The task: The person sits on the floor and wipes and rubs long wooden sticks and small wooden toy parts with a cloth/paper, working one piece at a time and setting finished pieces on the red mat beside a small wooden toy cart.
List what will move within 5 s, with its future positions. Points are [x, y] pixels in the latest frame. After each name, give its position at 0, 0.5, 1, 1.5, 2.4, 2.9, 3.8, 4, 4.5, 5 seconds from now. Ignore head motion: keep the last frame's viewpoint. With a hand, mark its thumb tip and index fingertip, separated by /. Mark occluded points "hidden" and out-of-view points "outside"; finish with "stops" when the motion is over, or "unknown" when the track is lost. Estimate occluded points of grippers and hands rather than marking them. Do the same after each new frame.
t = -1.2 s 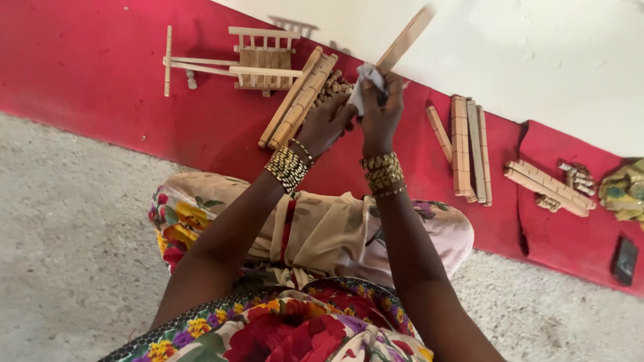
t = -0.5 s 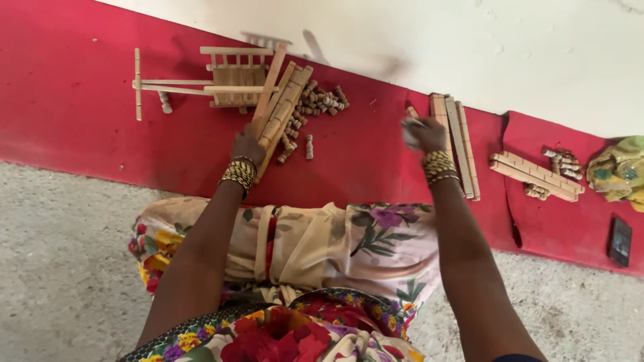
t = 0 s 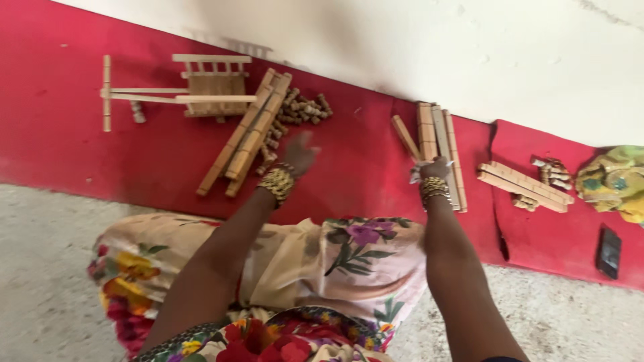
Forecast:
small grey-white wiping cloth: [419, 173] [394, 184] [375, 159] [324, 113] [314, 108] [322, 109] [440, 29] [434, 30] [299, 112] [309, 103]
long wide notched wooden stick: [429, 147] [394, 144] [364, 97] [292, 102] [257, 106] [268, 115] [327, 107] [329, 110] [310, 100] [307, 90]
long slim notched wooden stick: hidden [403, 157] [385, 157] stops
left hand: [322, 144]/[309, 124] [404, 160]/[399, 163] [378, 109]/[379, 119] [308, 98]/[313, 95] [304, 108]/[299, 98] [270, 80]/[310, 100] [297, 132]/[317, 152] [297, 131]/[310, 155] [264, 112]/[299, 142] [259, 112]/[298, 138]
right hand: [424, 155]/[429, 154] [397, 168]/[404, 174] [383, 153]/[382, 141] [333, 104]/[328, 93] [324, 97]/[320, 88] [325, 111]/[324, 96] [415, 26]/[421, 10] [416, 23]/[428, 10] [314, 125]/[303, 123] [329, 129]/[317, 110]

